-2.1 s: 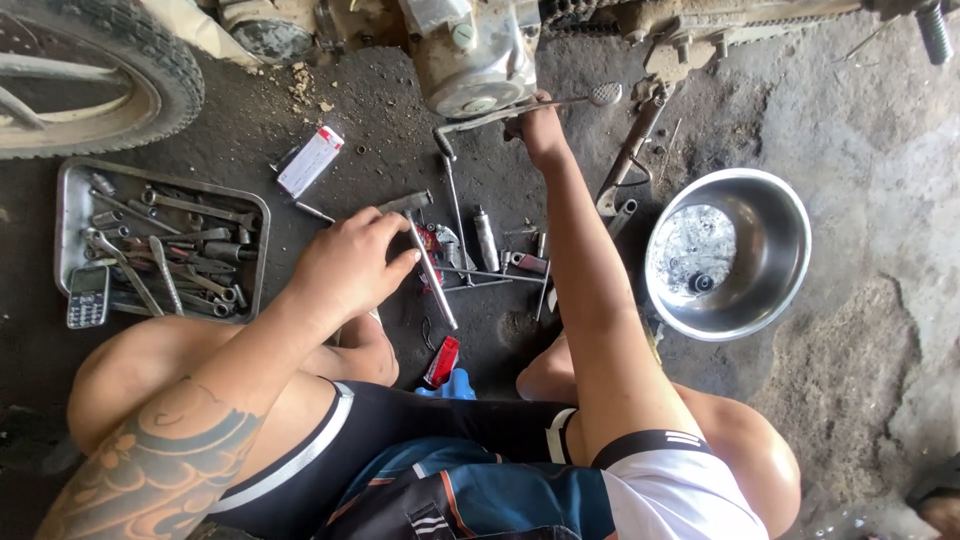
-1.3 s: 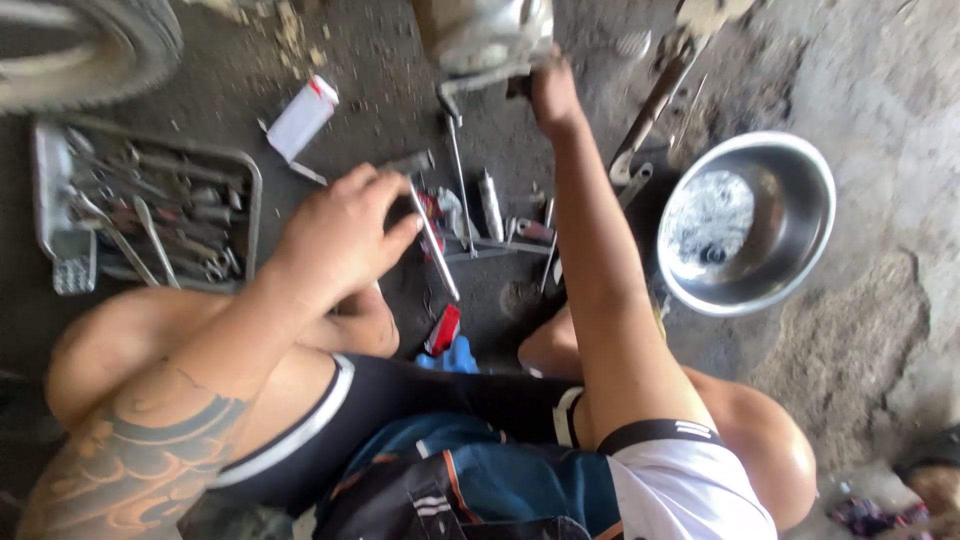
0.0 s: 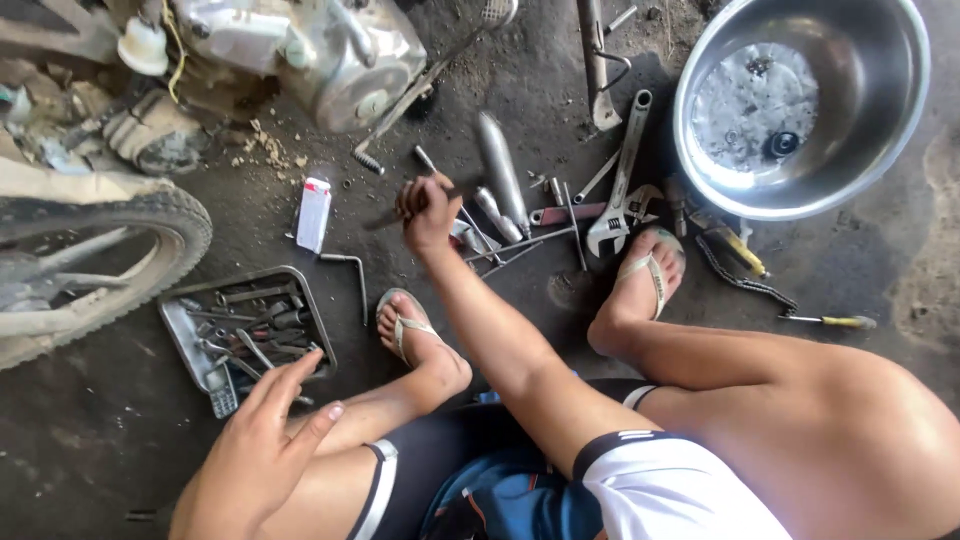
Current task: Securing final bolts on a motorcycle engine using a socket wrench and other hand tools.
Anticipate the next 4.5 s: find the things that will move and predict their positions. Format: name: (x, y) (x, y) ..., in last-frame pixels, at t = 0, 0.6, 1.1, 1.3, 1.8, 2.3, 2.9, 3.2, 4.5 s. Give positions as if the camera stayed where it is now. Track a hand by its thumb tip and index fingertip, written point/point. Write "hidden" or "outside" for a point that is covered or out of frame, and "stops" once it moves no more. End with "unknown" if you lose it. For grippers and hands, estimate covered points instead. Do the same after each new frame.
hammer with steel handle: (458, 192) (436, 173) (426, 171) (425, 166) (429, 166) (433, 206) stops
left hand: (334, 411)/(319, 353) (335, 402)/(322, 346) (338, 403)/(324, 346) (337, 404)/(323, 346) (342, 402)/(327, 346) (352, 391)/(337, 331) (352, 157)/(358, 164) (358, 148)/(375, 157) (321, 140)/(359, 151)
right hand: (427, 178)/(430, 203) (396, 176)/(403, 202) (385, 178)/(396, 203) (384, 177)/(396, 197) (389, 178)/(401, 196) (421, 225)/(424, 234) (412, 98)/(402, 76) (419, 86)/(405, 77) (441, 97)/(419, 105)

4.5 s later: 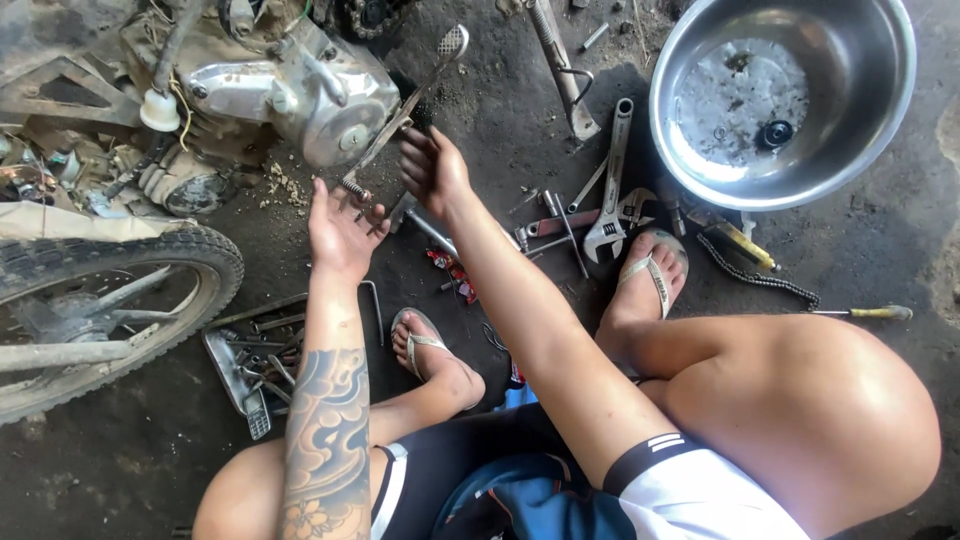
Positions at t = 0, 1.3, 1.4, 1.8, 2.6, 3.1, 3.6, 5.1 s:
metal gear shift lever: (401, 114) (401, 114) (401, 114) (396, 106) (395, 116) (387, 119) (380, 129) (380, 129)
left hand: (318, 172)/(355, 179) (318, 180)/(351, 188) (315, 181)/(343, 188) (319, 195)/(333, 197) (368, 206)/(352, 202) (359, 203)/(350, 196) (340, 276)/(321, 245) (347, 422)/(339, 380)
right hand: (431, 123)/(413, 133) (404, 111)/(399, 115) (402, 106)/(398, 111) (387, 87)/(377, 90) (393, 100)/(393, 104) (395, 110)/(398, 118) (501, 154)/(500, 143) (536, 186)/(544, 174)

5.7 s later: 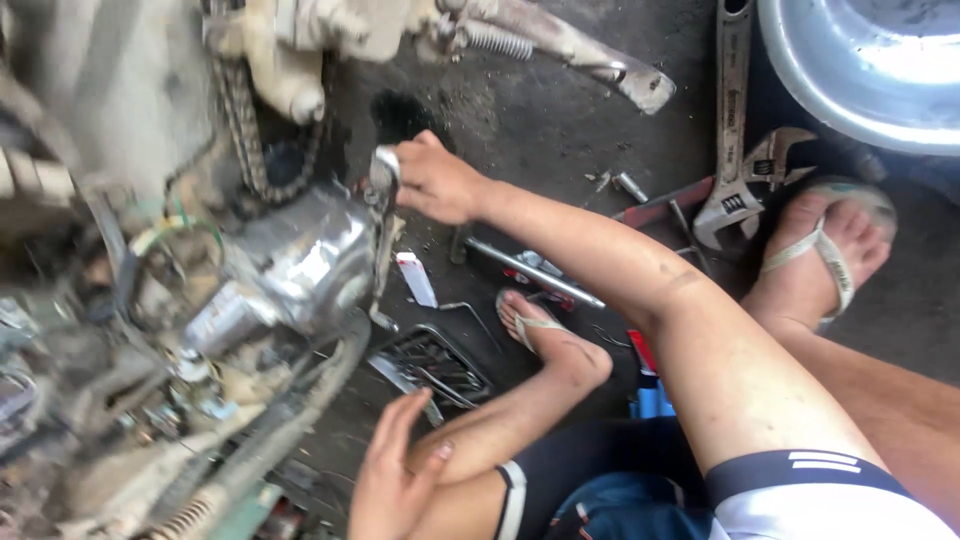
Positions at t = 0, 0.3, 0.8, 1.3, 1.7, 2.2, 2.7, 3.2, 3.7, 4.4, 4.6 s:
small ring wrench: hidden hidden hidden hidden hidden (423, 232) hidden hidden hidden (434, 206) (440, 202)
left hand: (445, 446)/(429, 394) (439, 436)/(428, 383) (445, 429)/(434, 375) (450, 415)/(436, 361) (376, 313)/(401, 301) (370, 308)/(391, 312) (363, 307)/(385, 308) (373, 305)/(389, 306) (380, 314)/(392, 297) stops
right hand: (388, 195)/(369, 191) (391, 194)/(376, 191) (393, 207)/(373, 194) (434, 198)/(378, 186) (426, 226)/(422, 228) (417, 221)/(424, 230) (398, 213)/(418, 208) (399, 196)/(406, 186) (394, 194)/(416, 187) (403, 237)/(419, 232) (406, 228)/(411, 228)

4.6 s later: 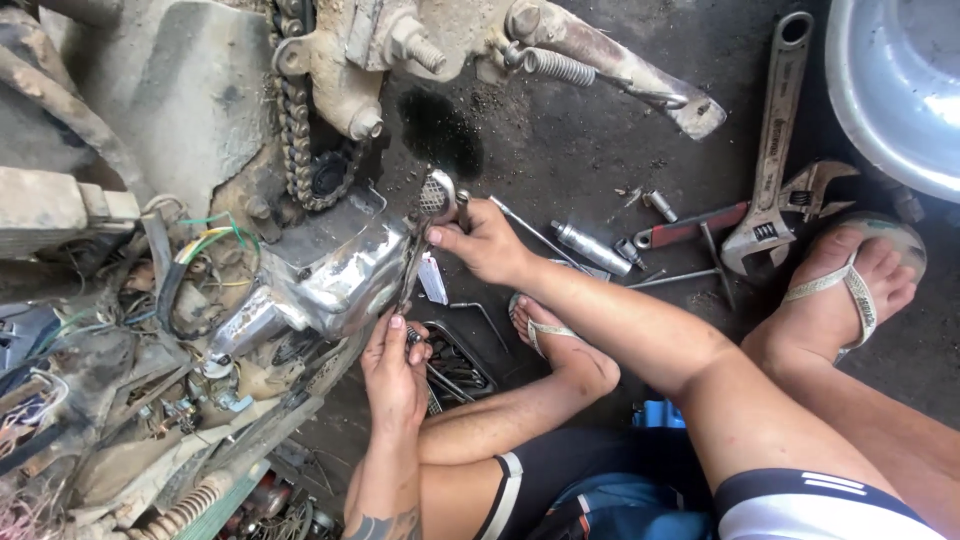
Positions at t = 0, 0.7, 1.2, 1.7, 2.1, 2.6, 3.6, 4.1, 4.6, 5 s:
small ring wrench: (462, 212) (463, 217) (437, 218) (410, 220) (385, 221) (412, 219) hidden hidden hidden hidden
metal gear shift lever: (414, 258) (412, 256) (411, 261) (387, 255) (374, 259) (383, 245) (404, 263) stops
left hand: (395, 320)/(400, 301) (392, 316)/(399, 305) (396, 306)/(405, 312) (452, 285)/(451, 265) (394, 253)/(409, 238) (402, 236)/(428, 241) (419, 248)/(440, 241) (424, 247)/(448, 246) (415, 216)/(448, 221) (447, 254)/(463, 266)
right hand: (428, 236)/(432, 235) (420, 249)/(428, 223) (432, 217)/(432, 204) (400, 214)/(392, 199) (417, 213)/(389, 206) (421, 233)/(434, 233) (410, 197)/(402, 188) (405, 208)/(402, 203) (416, 213)/(439, 229) (434, 184)/(452, 199)

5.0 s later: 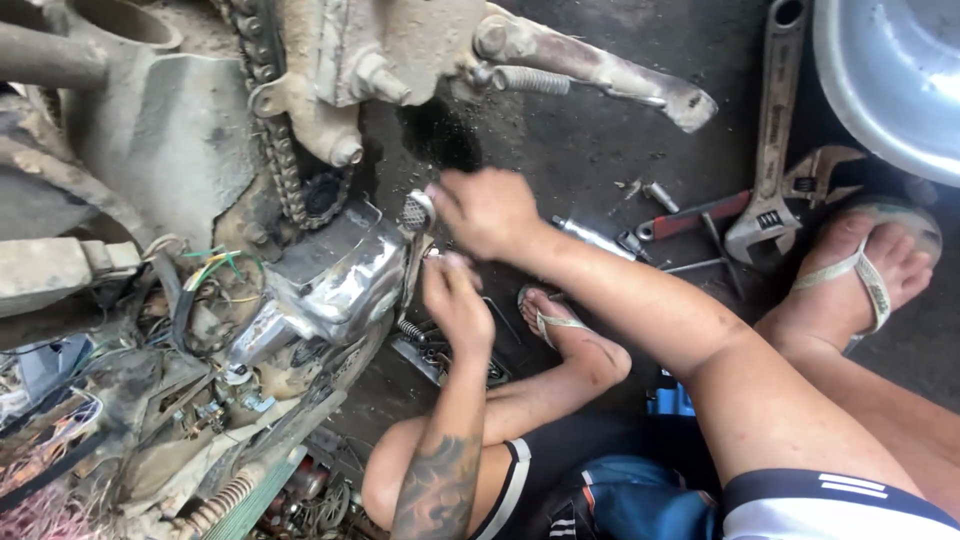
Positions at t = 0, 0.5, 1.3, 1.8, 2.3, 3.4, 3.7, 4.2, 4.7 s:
metal gear shift lever: (413, 267) (428, 264) (435, 265) (438, 260) (441, 260) (441, 259) (441, 261) (442, 252) (442, 251)
left hand: (449, 262)/(466, 272) (414, 314)/(397, 317) (420, 300)/(401, 291) (421, 297)/(405, 294) (421, 299)/(404, 294) (423, 300)/(397, 292) (423, 299)/(398, 293) (422, 294)/(406, 291) (416, 295)/(428, 317)
right hand: (433, 195)/(452, 207) (404, 215)/(417, 199) (413, 208)/(443, 219) (420, 201)/(441, 221) (420, 199)/(434, 201) (414, 209)/(432, 213) (418, 204)/(440, 214) (415, 196)/(443, 215) (451, 197)/(430, 218)

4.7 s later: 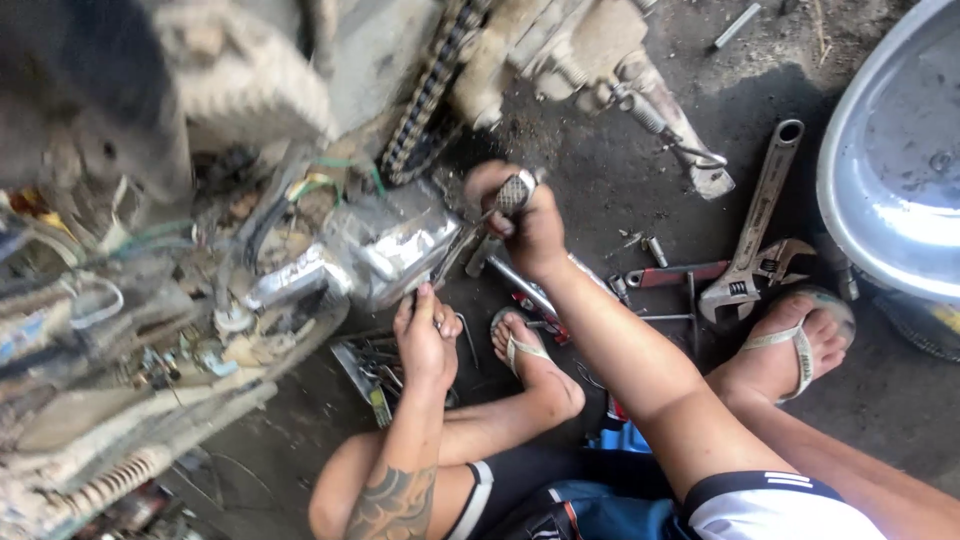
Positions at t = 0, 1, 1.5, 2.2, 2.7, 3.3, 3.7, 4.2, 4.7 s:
metal gear shift lever: (462, 247) (450, 247) (457, 236) (460, 234) (466, 240) (455, 244) (452, 249) (445, 227) hidden
left hand: (422, 285)/(430, 309) (426, 266)/(440, 286) (427, 270)/(442, 268) (428, 271)/(445, 281) (433, 278)/(450, 286) (431, 276)/(449, 296) (435, 266)/(450, 280) (435, 240)/(447, 245) (467, 493)/(452, 449)
right hand: (521, 190)/(489, 205) (511, 189)/(496, 206) (530, 201)/(504, 179) (457, 192)/(466, 199) (465, 200)/(466, 193) (475, 215)/(474, 201) (472, 199)/(475, 194) (477, 140)/(471, 122) (576, 103)/(561, 104)

